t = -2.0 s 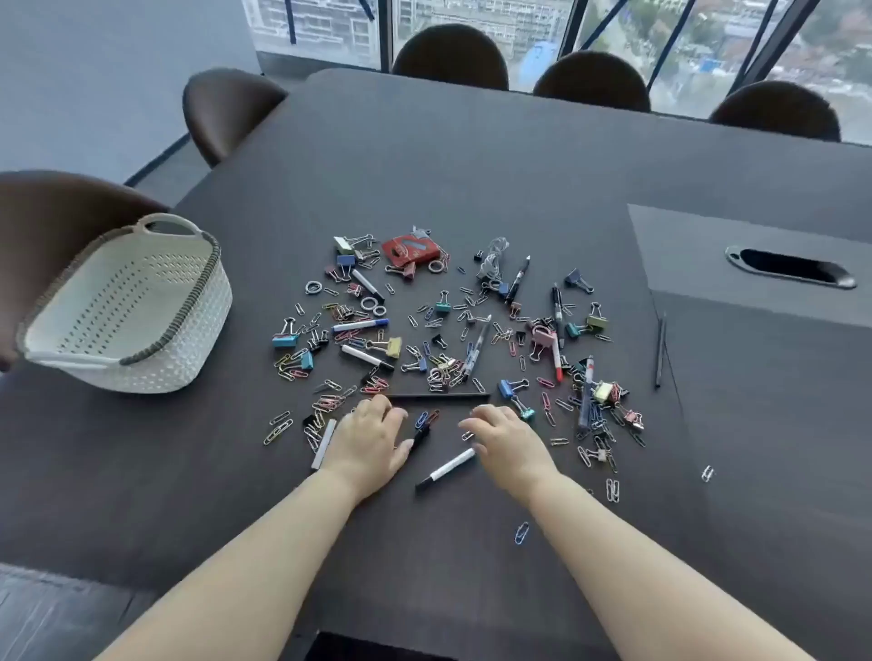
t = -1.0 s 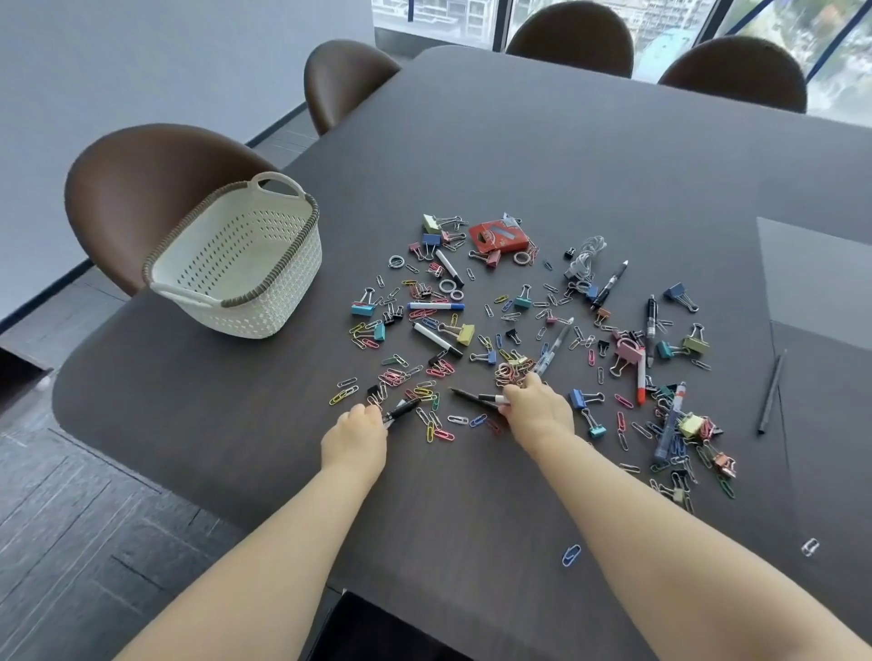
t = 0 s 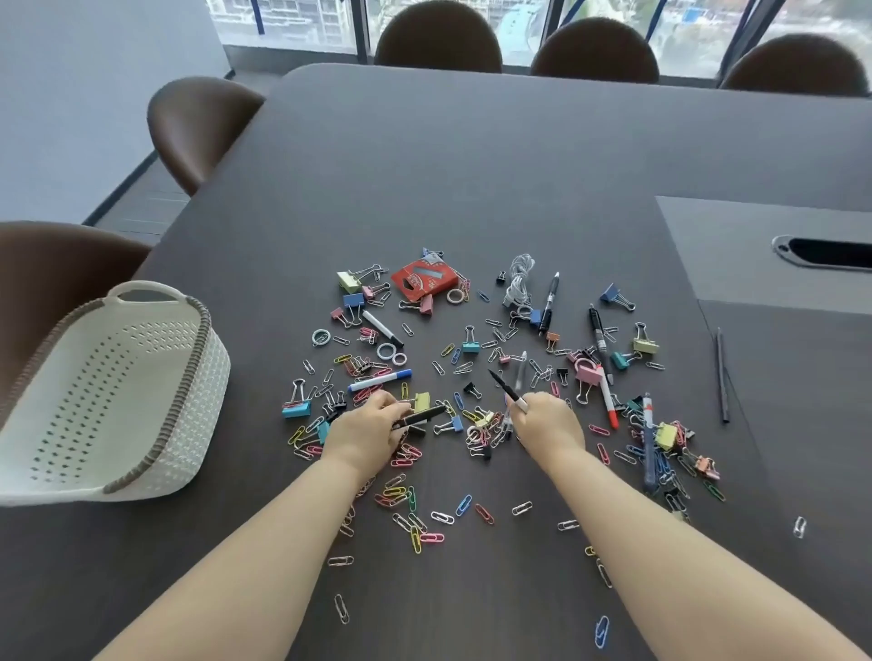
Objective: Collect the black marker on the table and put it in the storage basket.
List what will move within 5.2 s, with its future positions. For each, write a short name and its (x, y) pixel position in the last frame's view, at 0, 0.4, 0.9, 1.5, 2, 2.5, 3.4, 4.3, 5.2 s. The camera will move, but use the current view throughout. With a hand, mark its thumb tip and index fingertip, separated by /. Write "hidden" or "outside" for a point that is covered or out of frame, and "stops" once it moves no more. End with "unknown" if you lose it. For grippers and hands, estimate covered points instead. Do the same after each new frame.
bunch of markers and pens: (417, 417) (405, 424) (404, 363) (393, 334) (384, 299) (416, 305) (600, 355) (677, 348) (590, 260)
bunch of black pens with a marker: (510, 391) (512, 380) (519, 373) (500, 363) (506, 348) (526, 357) (675, 401) (736, 359) (609, 322)
white marker with blue cap: (380, 379) (380, 379) (397, 363) hidden hidden hidden hidden hidden hidden
left hand: (404, 423)/(410, 399) (391, 428)/(391, 417) (384, 384)/(381, 371) (379, 355)/(374, 350) (393, 324)/(369, 332) (410, 328)/(396, 329) (558, 383)/(557, 377) (615, 377)/(603, 384) (540, 302)/(535, 305)
right hand: (513, 393)/(523, 426) (511, 393)/(525, 393) (526, 400)/(530, 405) (497, 376)/(509, 391) (504, 361)/(513, 374) (524, 369)/(531, 378) (670, 418)/(679, 429) (726, 371)/(737, 374) (593, 338)/(619, 337)

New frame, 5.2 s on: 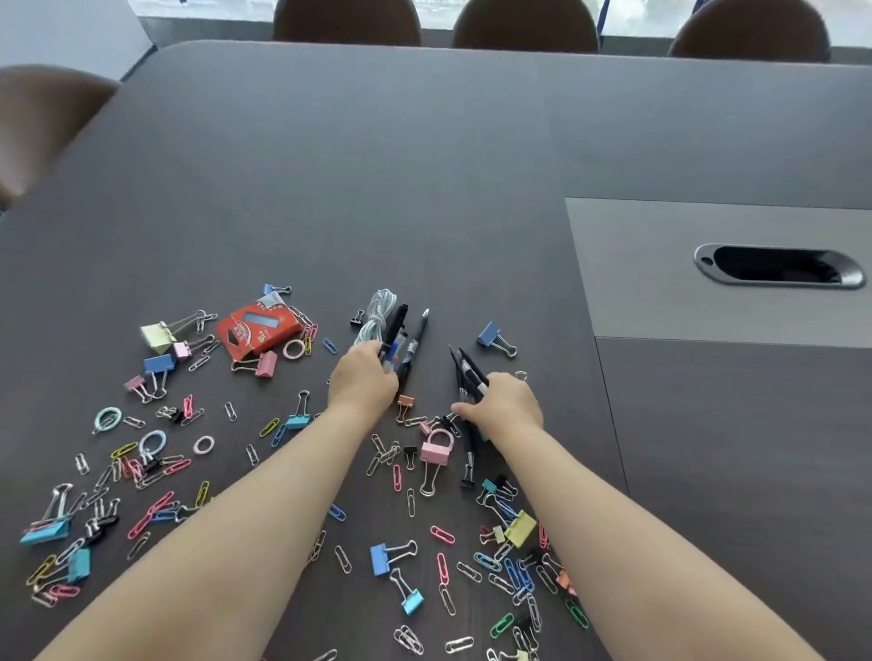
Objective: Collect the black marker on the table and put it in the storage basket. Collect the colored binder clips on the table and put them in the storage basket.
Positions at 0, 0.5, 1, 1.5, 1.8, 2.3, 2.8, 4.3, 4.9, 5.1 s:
bunch of markers and pens: (391, 334) (428, 347) (329, 385) outside outside outside stops
bunch of black pens with a marker: (471, 382) (530, 396) (476, 403) (250, 437) (190, 443) (157, 438) outside outside stops
black gel pen: (413, 345) (438, 348) hidden hidden hidden hidden hidden hidden hidden hidden
left hand: (385, 360)/(383, 361) (416, 373)/(402, 362) (340, 424)/(328, 420) outside outside outside outside outside outside/(81, 574) (103, 639)/(67, 526)
right hand: (454, 401)/(484, 399) (514, 402)/(526, 393) (455, 440)/(456, 444) (149, 540)/(168, 518) (55, 541)/(44, 564) outside/(5, 544) outside outside/(174, 582) outside/(203, 556) (148, 616)/(192, 501)

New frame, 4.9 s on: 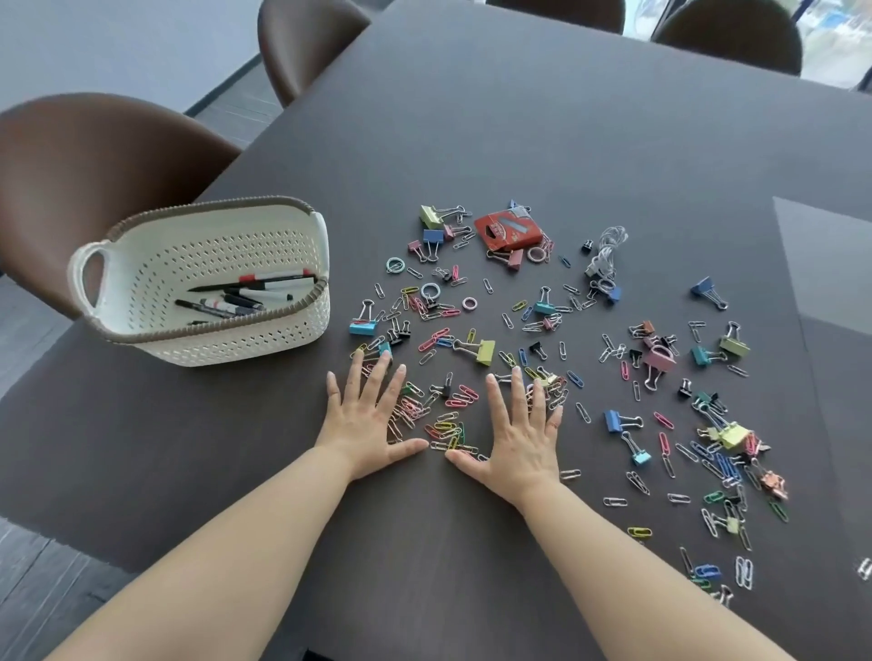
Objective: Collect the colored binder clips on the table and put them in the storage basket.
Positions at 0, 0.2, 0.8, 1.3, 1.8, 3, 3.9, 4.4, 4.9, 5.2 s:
yellow binder clip: (485, 352) (485, 352) (483, 371) (475, 379) (498, 347) (257, 289) stops
turquoise binder clip: (362, 327) (366, 330) (397, 375) (399, 378) (390, 362) hidden (203, 284) stops
handful of colored paper clips: hidden hidden hidden hidden hidden hidden (389, 373) (410, 373) (393, 380) (393, 380)
left hand: (430, 439)/(400, 358) (425, 402)/(392, 323) (424, 364)/(416, 344) (416, 359)/(405, 354) (399, 350)/(380, 355) (177, 274)/(174, 278) (375, 437)/(375, 378) (434, 413)/(420, 347) (385, 393)/(360, 342) (379, 395)/(364, 348)
right hand: (449, 449)/(494, 371) (443, 403)/(484, 333) (454, 369)/(474, 343) (465, 362)/(479, 373) (478, 330)/(493, 349) (215, 256)/(243, 248) (442, 401)/(471, 358) (444, 434)/(472, 371) (430, 407)/(463, 344) (427, 402)/(461, 335)

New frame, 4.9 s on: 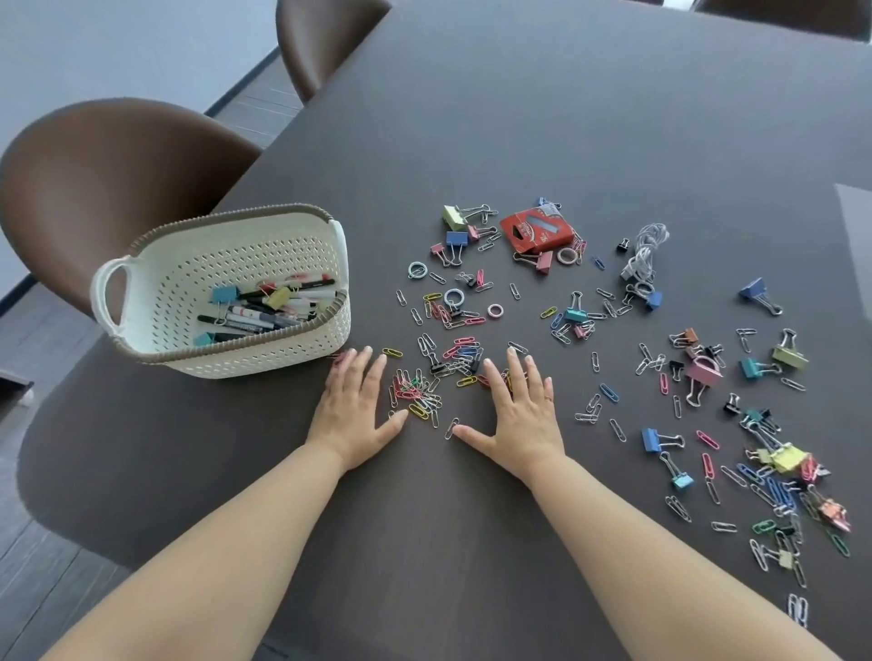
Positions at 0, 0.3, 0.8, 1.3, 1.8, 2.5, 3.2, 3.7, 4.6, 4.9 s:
handful of colored paper clips: (416, 395) (416, 395) (437, 356) (440, 309) (429, 334) (266, 257) (179, 294) (245, 313) hidden hidden
left hand: (406, 409)/(381, 353) (401, 410)/(385, 359) (447, 370)/(423, 302) (444, 318)/(434, 285) (439, 333)/(416, 343) (280, 243)/(278, 239) (174, 295)/(181, 285) (207, 306)/(220, 296) (508, 469)/(496, 385) (594, 542)/(593, 446)
right hand: (453, 423)/(488, 356) (450, 417)/(486, 346) (456, 368)/(489, 299) (459, 307)/(464, 280) (475, 346)/(493, 341) (352, 201)/(372, 210) (228, 245)/(259, 262) (278, 256)/(290, 221) (570, 469)/(595, 429) (673, 546)/(731, 516)

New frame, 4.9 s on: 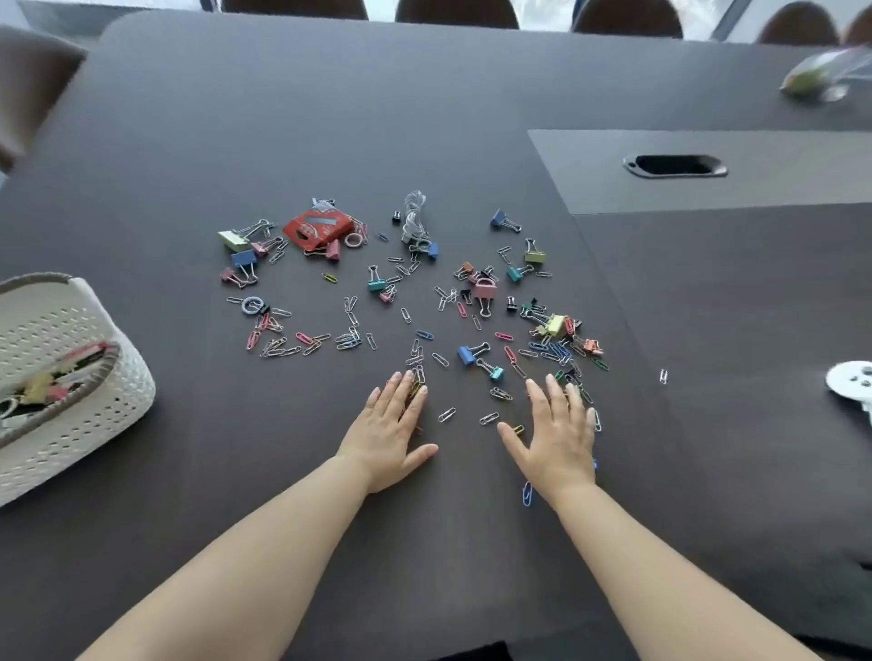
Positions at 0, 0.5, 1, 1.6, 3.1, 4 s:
blue binder clip: (466, 356) (466, 356) (490, 355) (460, 346) hidden hidden
yellow binder clip: (555, 324) (555, 324) (555, 324) (555, 324) (444, 303) outside
left hand: (438, 446)/(423, 378) (478, 418)/(461, 358) (541, 398)/(508, 329) (496, 377)/(467, 346) (365, 300)/(334, 322) outside
right hand: (499, 419)/(531, 380) (525, 394)/(551, 363) (597, 367)/(640, 346) (547, 437)/(541, 352) (417, 296)/(432, 301) outside

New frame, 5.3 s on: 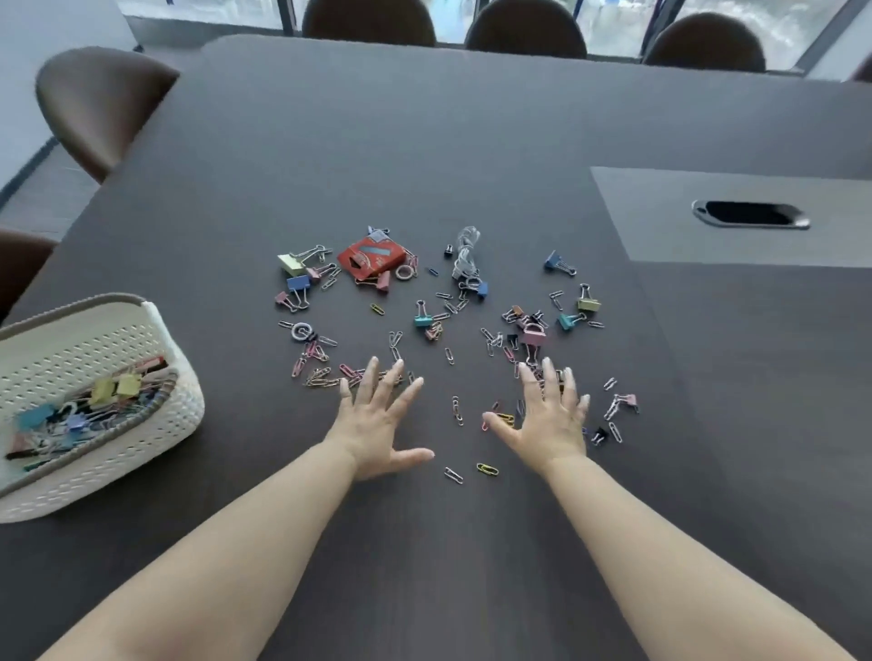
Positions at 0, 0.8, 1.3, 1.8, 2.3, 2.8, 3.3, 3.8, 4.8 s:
large pink binder clip: (533, 335) (533, 335) (533, 335) (525, 321) (481, 348) (445, 344) (407, 339) stops
olive-yellow binder clip: (587, 304) (587, 304) (587, 304) (559, 333) (530, 363) (388, 306) (57, 393) (57, 393) hidden
left hand: (437, 455)/(419, 374) (501, 372)/(478, 319) (529, 345)/(526, 289) (523, 325)/(505, 324) (479, 373)/(465, 358) (315, 299)/(299, 315) (39, 379)/(23, 373) (45, 390)/(42, 367) (444, 427)/(418, 352)
right hand: (486, 410)/(524, 361) (536, 382)/(576, 328) (543, 341)/(578, 284) (543, 338)/(555, 318) (525, 372)/(544, 362) (365, 299)/(388, 299) (36, 352)/(72, 325) (104, 338)/(89, 305) (468, 427)/(503, 361)

